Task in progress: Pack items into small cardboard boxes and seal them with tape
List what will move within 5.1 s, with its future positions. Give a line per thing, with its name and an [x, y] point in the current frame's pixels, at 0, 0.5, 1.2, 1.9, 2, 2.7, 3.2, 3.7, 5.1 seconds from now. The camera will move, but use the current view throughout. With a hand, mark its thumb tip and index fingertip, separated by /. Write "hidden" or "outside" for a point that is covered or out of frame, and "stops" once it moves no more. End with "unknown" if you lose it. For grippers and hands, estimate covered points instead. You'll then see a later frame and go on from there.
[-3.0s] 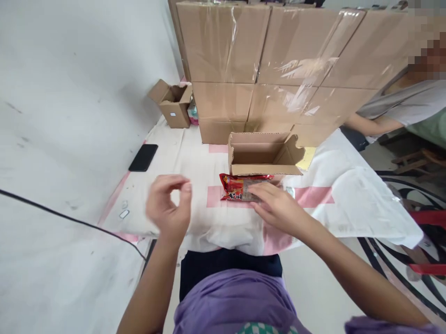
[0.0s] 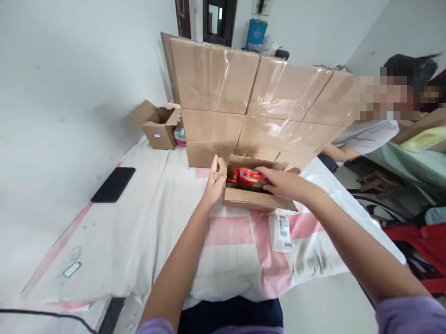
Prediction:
red snack packet: [248, 178] [254, 190] hidden hidden hidden hidden hidden hidden hidden
small long cardboard box: [255, 186] [257, 194] [250, 188] [250, 190] [248, 191] [246, 192] [244, 192] [241, 191] [236, 190]
white tape dispenser: [282, 232] [282, 232] [282, 232] [282, 232] [282, 232] [288, 238] [282, 236] [280, 233] [291, 237]
left hand: [224, 176]/[216, 156] [233, 195]/[240, 177] [228, 185]/[222, 171] [230, 187]/[232, 179] [230, 189]/[232, 179] [230, 189]/[231, 181] [233, 194]/[231, 182] [226, 191]/[224, 178] [279, 246]/[281, 240]
right hand: [265, 185]/[257, 171] [288, 194]/[275, 192] [280, 183]/[288, 167] [298, 191]/[289, 185] [311, 205]/[301, 201] [294, 226]/[287, 218] [293, 226]/[285, 219] [289, 223]/[284, 217] [290, 223]/[281, 208]

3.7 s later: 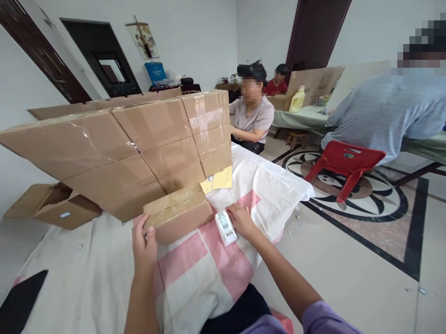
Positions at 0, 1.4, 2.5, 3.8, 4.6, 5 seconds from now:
left hand: [150, 226]/[147, 215] [222, 240]/[224, 232] [222, 231]/[228, 231] unknown
right hand: [229, 213]/[224, 210] [219, 215]/[212, 207] [220, 212]/[212, 212] stops

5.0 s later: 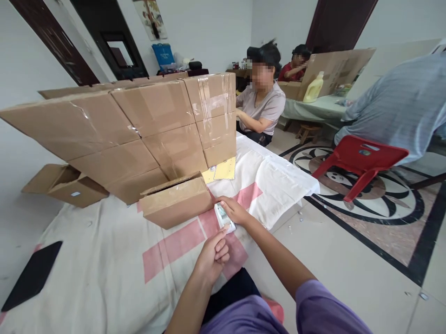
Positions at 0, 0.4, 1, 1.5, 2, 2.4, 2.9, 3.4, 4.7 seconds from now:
white tape dispenser: [224, 217] [224, 216] [224, 217] [223, 217] [224, 218] [223, 216] [236, 197] hidden hidden
left hand: [224, 232]/[229, 228] [228, 231]/[231, 230] [232, 226]/[232, 229] [232, 226]/[232, 229] [231, 229]/[230, 241] [228, 238]/[228, 244] [215, 237]/[220, 241] [171, 219]/[179, 221] [174, 199]/[176, 190]
right hand: [221, 201]/[214, 203] [220, 201]/[213, 203] [219, 201]/[213, 203] [219, 202]/[213, 204] [219, 201]/[214, 207] [216, 213]/[221, 200] [230, 193]/[233, 185] [225, 176]/[224, 167] [185, 179]/[189, 183]

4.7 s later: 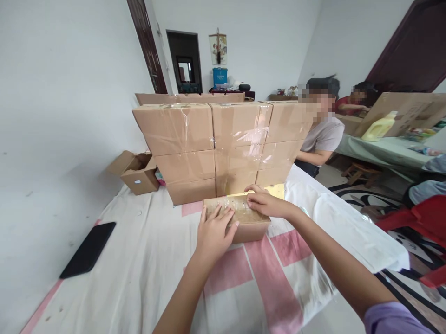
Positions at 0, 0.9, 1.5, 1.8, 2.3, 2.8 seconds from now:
small long cardboard box: [237, 218] [237, 219] [237, 223] [249, 229] [361, 195] [311, 171]
left hand: [236, 222]/[236, 212] [238, 221]/[239, 211] [251, 226]/[259, 213] [250, 243]/[256, 234] unknown
right hand: [249, 202]/[250, 207] [246, 205]/[245, 197] [254, 200]/[252, 195] [268, 265]/[270, 219] [361, 211]/[389, 203] [261, 169]/[264, 154]

